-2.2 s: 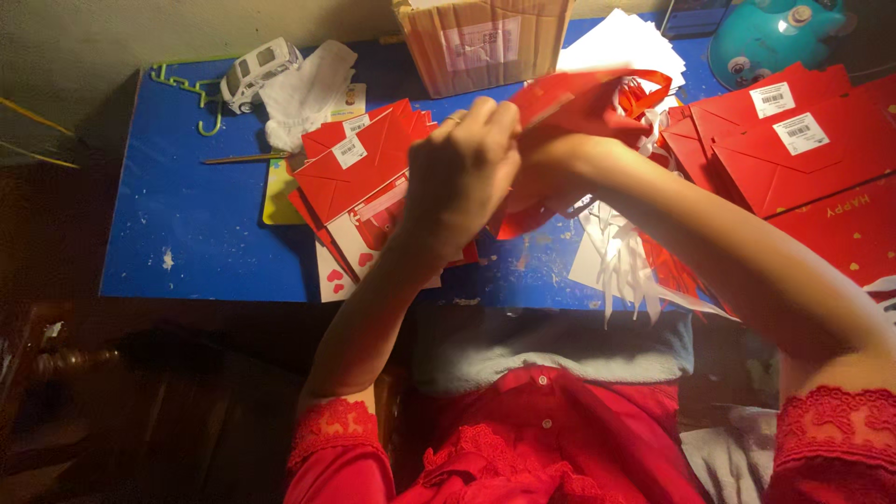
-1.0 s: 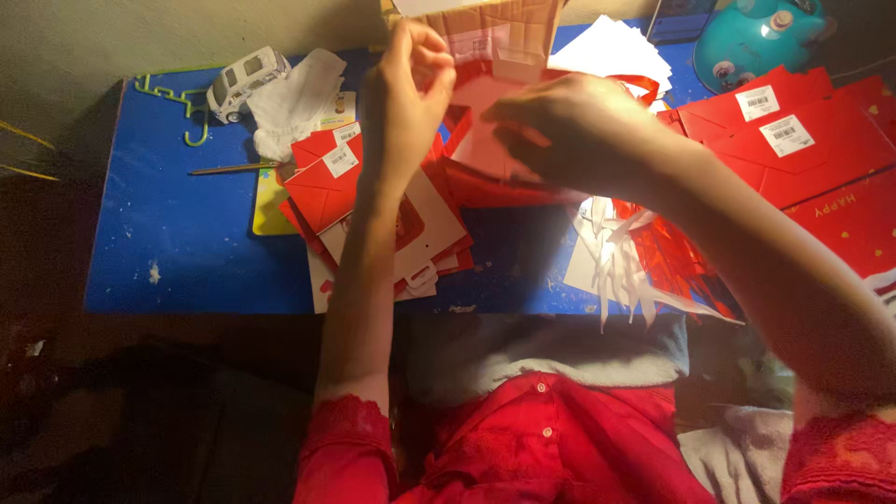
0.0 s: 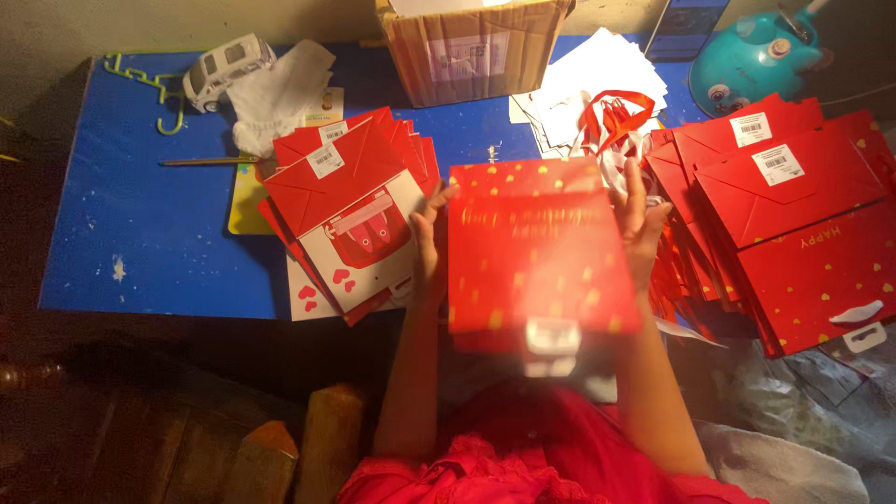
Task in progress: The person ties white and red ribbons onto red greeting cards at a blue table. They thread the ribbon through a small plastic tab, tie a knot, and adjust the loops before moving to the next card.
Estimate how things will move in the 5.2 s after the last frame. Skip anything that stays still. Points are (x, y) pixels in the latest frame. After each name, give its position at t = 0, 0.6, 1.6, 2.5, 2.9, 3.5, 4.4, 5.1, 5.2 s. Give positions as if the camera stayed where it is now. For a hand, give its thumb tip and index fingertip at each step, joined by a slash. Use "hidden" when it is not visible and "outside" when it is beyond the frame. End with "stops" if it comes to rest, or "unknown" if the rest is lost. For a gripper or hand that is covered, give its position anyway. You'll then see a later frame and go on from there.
red paper gift bag with gold hearts: (539, 252) (531, 283) (525, 236) (370, 223) (357, 230) stops
red paper gift bag with gold hearts: (809, 238) (809, 238) (809, 238) (809, 238) (809, 238) (809, 238) (772, 234) (499, 194) (492, 197)
white ribbon handle: (857, 312) (857, 312) (857, 312) (857, 312) (857, 312) (857, 312) (815, 286) (567, 194) (560, 198)
left hand: (411, 215)/(457, 191) (478, 255)/(444, 208) (452, 242)/(457, 224) (443, 258)/(429, 229) (577, 302)/(585, 272) (772, 388)/(805, 319) (749, 323)/(773, 294) (562, 249)/(560, 222) (534, 217)/(537, 198)
right hand: (668, 206)/(630, 163) (575, 248)/(599, 195) (599, 246)/(628, 187) (489, 284)/(478, 262) (644, 289)/(632, 272) (838, 393)/(867, 379) (842, 378)/outside (570, 228)/(566, 211) (576, 223)/(571, 199)

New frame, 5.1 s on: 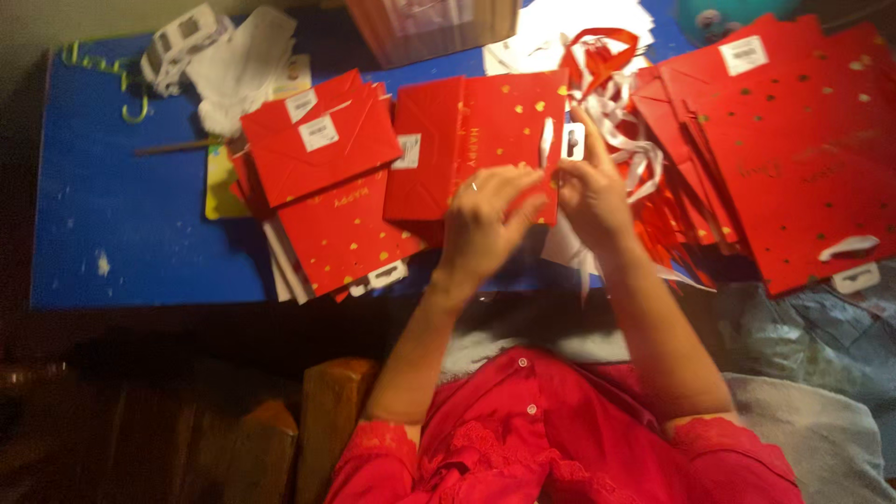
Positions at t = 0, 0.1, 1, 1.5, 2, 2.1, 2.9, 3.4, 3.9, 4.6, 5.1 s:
white ribbon handle: (546, 140) (541, 147) (535, 135) (529, 139) (520, 143) (517, 141) (515, 139) (518, 146) (528, 139) (516, 146) (506, 130)
left hand: (544, 199)/(540, 169) (514, 168)/(516, 148) (539, 120)/(525, 103) (523, 126)/(519, 101) (516, 127)/(507, 127) (511, 124)/(504, 124) (508, 124)/(504, 125) (513, 130)/(511, 131) (513, 126)/(510, 127) (520, 126)/(508, 129) (503, 118)/(494, 122)
right hand: (554, 179)/(548, 159) (561, 173)/(554, 146) (559, 73)/(552, 75) (563, 82)/(561, 75) (529, 112)/(528, 100) (515, 121)/(516, 94) (527, 115)/(537, 109) (534, 117)/(537, 115) (541, 110)/(530, 109) (538, 132)/(532, 149) (552, 102)/(550, 98)

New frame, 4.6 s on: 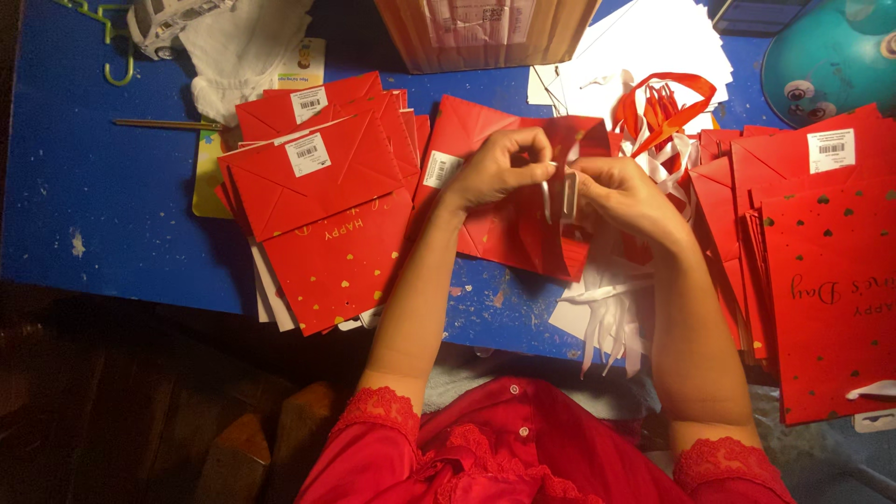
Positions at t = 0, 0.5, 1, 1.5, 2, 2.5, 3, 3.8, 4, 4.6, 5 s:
red paper gift bag with gold hearts: (511, 186) (500, 175) stops
white ribbon handle: (546, 192) (538, 173) (551, 169) (544, 175) (542, 174) (536, 172) (538, 175) (529, 174) (532, 172) stops
left hand: (554, 172)/(540, 171) (538, 159)/(526, 160) (561, 165)/(554, 142) (555, 152)/(548, 152) (561, 151)/(556, 137) (552, 136)/(550, 141) (557, 141)/(548, 146) (548, 130)/(547, 133) (557, 145)/(555, 136) (554, 134)/(549, 132) (563, 145)/(554, 145)
right hand: (573, 178)/(562, 192) (595, 147)/(594, 140) (566, 157)/(564, 144) stops

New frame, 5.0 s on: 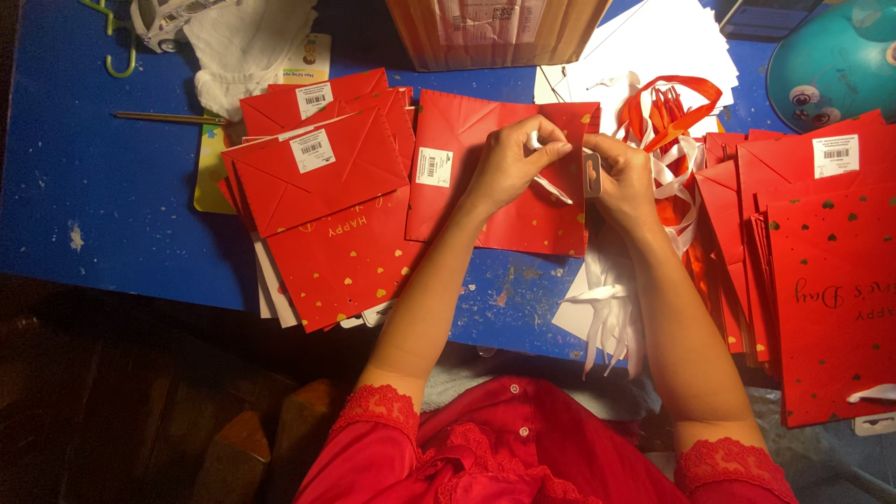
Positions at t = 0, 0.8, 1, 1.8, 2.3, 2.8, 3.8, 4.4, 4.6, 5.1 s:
red paper gift bag with gold hearts: (503, 174) (500, 173) (501, 173) (501, 173) (501, 172) (501, 171) (498, 171) (499, 169) (498, 171) (485, 141)
white ribbon handle: (539, 175) (536, 178) (538, 177) (533, 179) (535, 185) (535, 186) (536, 185) (518, 173) (532, 184) (469, 114)
left hand: (566, 146)/(557, 146) (568, 149)/(558, 144) (563, 146)/(553, 143) (558, 132)/(548, 134) (570, 150)/(562, 143) (562, 143)/(556, 141) (567, 158)/(564, 143) (536, 100)/(529, 92) (561, 129)/(546, 115) (563, 152)/(544, 139)
right hand: (575, 157)/(569, 143) (579, 151)/(579, 148) (577, 151)/(579, 147) (581, 151)/(579, 147) (580, 153)/(587, 139) (585, 153)/(585, 147) (579, 150)/(588, 141) (581, 145)/(586, 132) (582, 145)/(583, 125) (580, 143)/(575, 129)

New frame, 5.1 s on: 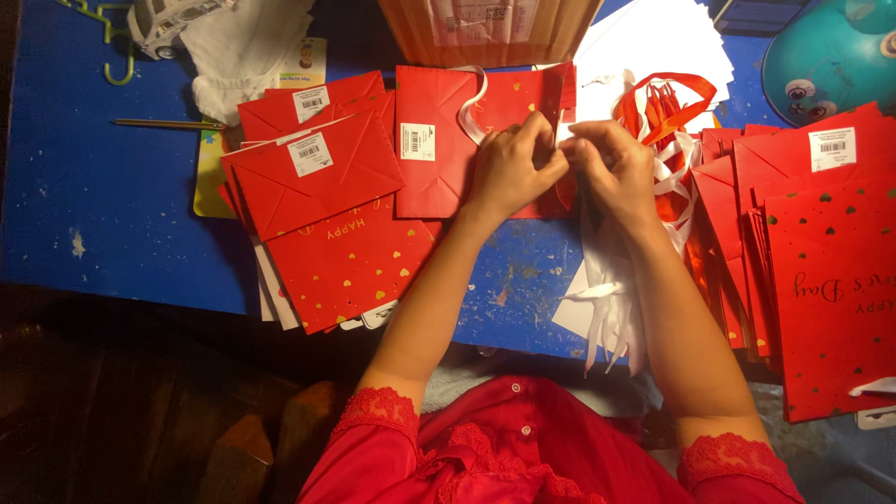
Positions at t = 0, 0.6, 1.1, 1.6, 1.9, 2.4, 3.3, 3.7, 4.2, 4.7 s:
white ribbon handle: (468, 115) (467, 116) (472, 117) (483, 119) (484, 118) (487, 116) (487, 116) (486, 113) stops
left hand: (562, 152)/(543, 139) (565, 147)/(540, 144) (555, 166)/(543, 157) stops
right hand: (579, 143)/(574, 129) (560, 160)/(567, 150) (568, 159)/(573, 151) (591, 145)/(592, 126) (572, 168)/(571, 149) (588, 143)/(592, 132) (574, 159)/(583, 152) (576, 168)/(582, 146) (585, 149)/(596, 133) (572, 163)/(576, 143)

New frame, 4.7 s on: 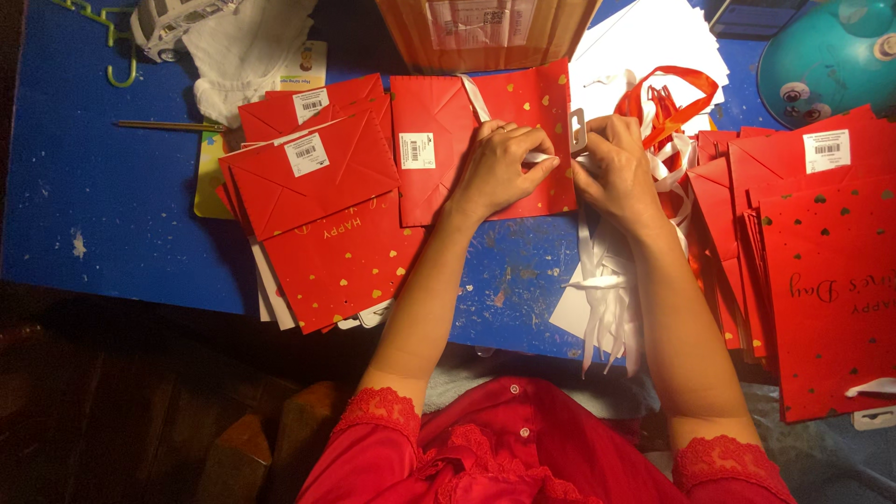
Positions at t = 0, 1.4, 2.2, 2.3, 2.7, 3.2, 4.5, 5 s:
white ribbon handle: (482, 111) (481, 103) (518, 129) (515, 127) (508, 121) (517, 143) (531, 163) (530, 163)

